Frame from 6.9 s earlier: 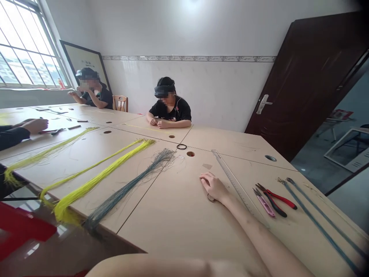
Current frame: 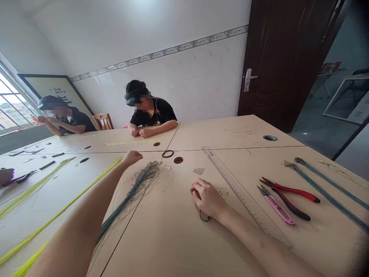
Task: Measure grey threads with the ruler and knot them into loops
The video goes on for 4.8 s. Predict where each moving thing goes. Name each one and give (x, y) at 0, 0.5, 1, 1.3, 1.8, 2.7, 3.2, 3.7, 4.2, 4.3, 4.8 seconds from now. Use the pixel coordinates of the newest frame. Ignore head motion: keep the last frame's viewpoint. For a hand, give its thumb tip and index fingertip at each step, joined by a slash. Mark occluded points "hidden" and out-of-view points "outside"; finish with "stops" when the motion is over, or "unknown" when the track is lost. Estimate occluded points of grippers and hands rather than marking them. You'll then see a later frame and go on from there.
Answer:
grey thread: hidden (82, 128) (130, 152) hidden hidden hidden hidden hidden hidden hidden hidden
left hand: (144, 156)/(142, 157) (84, 83)/(84, 85) unknown
right hand: (192, 192)/(191, 193) (189, 192)/(191, 193) (190, 181)/(191, 181) unknown

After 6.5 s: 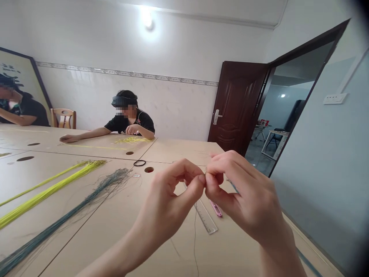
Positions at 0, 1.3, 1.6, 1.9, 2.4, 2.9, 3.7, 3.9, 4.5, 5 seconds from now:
clear plastic ruler: (202, 212) hidden hidden (255, 127) (259, 186) (278, 197) (290, 204) (290, 204) hidden hidden
grey thread: (195, 227) (162, 234) (171, 229) (179, 233) (172, 229) (169, 242) (162, 273) (160, 275) stops
left hand: (202, 176)/(204, 189) (183, 162)/(187, 177) (189, 166)/(195, 179) (181, 166)/(187, 175) (174, 162)/(180, 173) (197, 175)/(203, 190) (194, 197)/(201, 211) (193, 192)/(204, 207) (192, 196)/(205, 206) (192, 193)/(201, 204)

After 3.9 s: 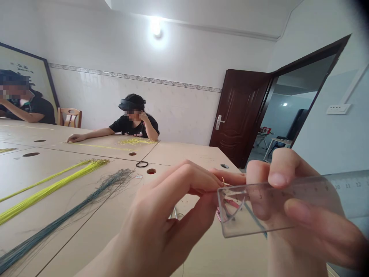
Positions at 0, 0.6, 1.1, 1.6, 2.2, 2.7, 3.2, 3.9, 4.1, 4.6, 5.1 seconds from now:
grey thread: (184, 267) (185, 269) (185, 269) (186, 268) (185, 257) (186, 254) (193, 247) (200, 237) (200, 242) (193, 259) (191, 263)
left hand: (210, 190)/(224, 203) (209, 193)/(224, 202) (209, 190)/(221, 200) (206, 190)/(221, 202) (189, 179)/(203, 186) (191, 182)/(205, 190) (203, 188)/(212, 196) (206, 184)/(216, 194) (213, 184)/(221, 200) (206, 189)/(222, 199) (207, 189)/(222, 199)
right hand: (291, 201)/(296, 194) (285, 200)/(288, 192) (287, 200)/(293, 192) (292, 204)/(296, 194) unknown

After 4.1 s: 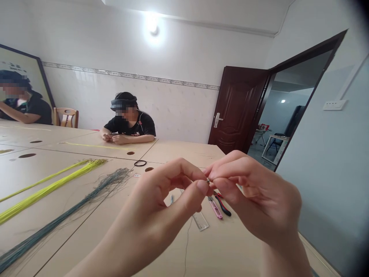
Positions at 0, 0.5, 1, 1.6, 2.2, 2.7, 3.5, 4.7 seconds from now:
grey thread: (188, 235) (181, 250) (178, 254) (177, 254) (177, 253) (178, 251) (179, 254) (213, 198)
left hand: (203, 180)/(210, 195) (197, 185)/(211, 193) (197, 184)/(210, 193) (195, 186)/(210, 196) (196, 189)/(209, 198) (197, 191)/(210, 199) (195, 191)/(208, 202) (197, 193)/(213, 206)
right hand: (217, 183)/(214, 188) (220, 179)/(215, 196) (213, 186)/(216, 198) (216, 190)/(217, 203) (218, 192)/(220, 204) (215, 192)/(217, 203) (215, 194)/(217, 204) (226, 205)/(215, 199)

